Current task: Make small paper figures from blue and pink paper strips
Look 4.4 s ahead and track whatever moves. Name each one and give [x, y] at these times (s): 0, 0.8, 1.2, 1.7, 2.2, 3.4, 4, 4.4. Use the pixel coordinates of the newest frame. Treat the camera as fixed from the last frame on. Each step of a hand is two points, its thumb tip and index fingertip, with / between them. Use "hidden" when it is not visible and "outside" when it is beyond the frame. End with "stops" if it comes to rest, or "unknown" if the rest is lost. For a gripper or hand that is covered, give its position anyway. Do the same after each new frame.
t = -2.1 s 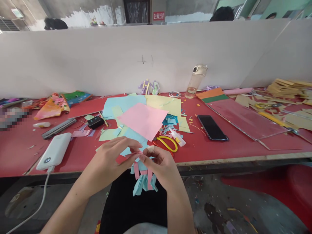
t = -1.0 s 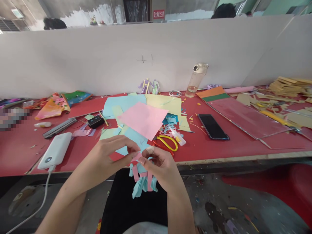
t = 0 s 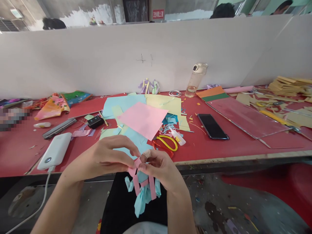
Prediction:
blue paper dress figure with pink strips: [144, 187] [143, 181] [143, 181] [143, 178] [141, 169] [131, 167] [133, 166] [133, 167]
small pink paper piece: [135, 166] [137, 157] [138, 155] [139, 153] [139, 146] [132, 144] [134, 144] [133, 146]
left hand: [136, 164]/[135, 173] [138, 156]/[131, 161] [140, 153]/[133, 157] [139, 146]/[140, 144] [131, 146]/[132, 146] [134, 147]/[135, 150] [140, 151]/[135, 153] [140, 153]/[136, 154]
right hand: [136, 165]/[141, 167] [135, 161]/[138, 162] [136, 158]/[138, 162] [137, 156]/[141, 160] [142, 147]/[144, 150] [137, 146]/[137, 148] [139, 144]/[138, 148] [140, 143]/[140, 147]

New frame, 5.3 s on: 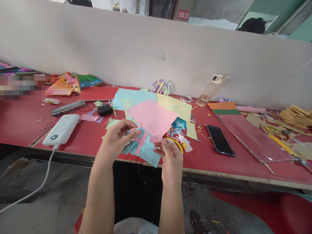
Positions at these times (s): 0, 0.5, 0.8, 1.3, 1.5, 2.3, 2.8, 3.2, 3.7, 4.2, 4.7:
blue paper dress figure with pink strips: [137, 141] [138, 140] [138, 133] [140, 138] [141, 141] [146, 153] stops
small pink paper piece: [156, 138] [154, 140] [155, 140] [159, 139] [159, 139] [155, 143] [146, 141] [141, 139] [144, 142] [145, 142] [148, 150]
left hand: [142, 129]/[135, 131] [142, 131]/[137, 132] [144, 126]/[142, 129] [148, 137]/[150, 143] [151, 145]/[152, 148] [153, 144]/[159, 144] [147, 137]/[148, 137] [142, 136]/[143, 135] [143, 137]/[145, 137] [145, 137]/[146, 136] [151, 143]/[152, 144]
right hand: [163, 138]/[161, 141] [162, 139]/[161, 141] [163, 139]/[162, 141] [166, 139]/[164, 142] [166, 139]/[164, 142] [158, 141]/[155, 145] [171, 150]/[170, 145] [174, 152]/[172, 151] [170, 150]/[169, 146] [172, 148]/[171, 145] [153, 145]/[153, 143]

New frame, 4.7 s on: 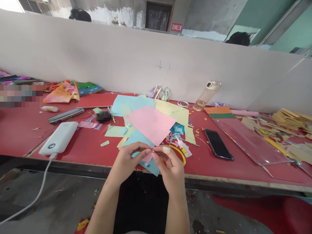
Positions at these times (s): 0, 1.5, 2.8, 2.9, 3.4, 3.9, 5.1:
small pink paper piece: [148, 157] [153, 156] [155, 155] [154, 153] [154, 154] [151, 153] [155, 152]
left hand: [151, 149]/[152, 151] [151, 155]/[151, 155] [154, 154]/[156, 156] [153, 151]/[152, 150] [151, 152]/[153, 153] [148, 157]/[152, 161] [154, 149]/[154, 151]
right hand: [154, 152]/[153, 150] [157, 151]/[156, 149] [165, 147]/[168, 137] [166, 148]/[161, 143] [155, 153]/[153, 154] [156, 158]/[152, 161] [158, 150]/[155, 150]

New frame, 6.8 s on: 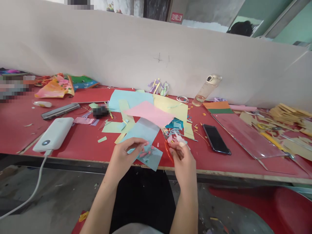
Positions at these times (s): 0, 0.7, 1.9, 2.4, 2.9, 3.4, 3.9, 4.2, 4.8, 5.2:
small pink paper piece: [147, 144] [145, 144] [138, 144] [137, 145] [138, 144] [133, 145] [137, 144] stops
scissors with red and yellow handles: [168, 144] [171, 141] hidden [150, 185] stops
left hand: [145, 144]/[147, 144] [142, 143]/[143, 141] [130, 146]/[136, 146] [132, 146]/[137, 146] [132, 146]/[137, 147] [128, 144]/[133, 145] stops
right hand: [173, 148]/[171, 145] [167, 144]/[180, 130] unknown

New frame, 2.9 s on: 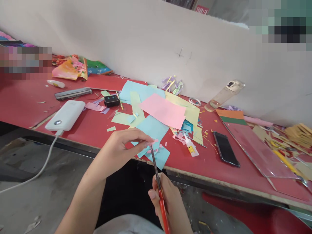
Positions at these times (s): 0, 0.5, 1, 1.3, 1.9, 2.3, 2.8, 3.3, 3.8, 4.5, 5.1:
right hand: [149, 187]/[152, 189] [145, 187]/[153, 187] [147, 184]/[150, 185] [146, 184]/[149, 172] [146, 186]/[150, 188] [142, 188]/[150, 188] [140, 189]/[150, 189] [139, 192]/[151, 190] [141, 190]/[150, 189] [140, 190]/[150, 189] [150, 185]/[153, 191]

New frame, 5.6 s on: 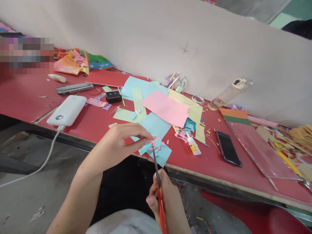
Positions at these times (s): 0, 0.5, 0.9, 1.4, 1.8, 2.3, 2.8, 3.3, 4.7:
left hand: [147, 138]/[154, 142] [146, 140]/[155, 143] [146, 140]/[155, 144] [146, 140]/[154, 144] [148, 142]/[155, 144] [148, 142]/[155, 142] [150, 143]/[157, 144] [151, 143]/[157, 145] [153, 144]/[158, 147]
right hand: [138, 194]/[153, 188] [144, 187]/[155, 188] [149, 186]/[155, 188] [149, 185]/[155, 189] [148, 186]/[156, 188] [141, 198]/[151, 187] [142, 193]/[152, 186] [145, 185]/[153, 185] [140, 191]/[154, 189]

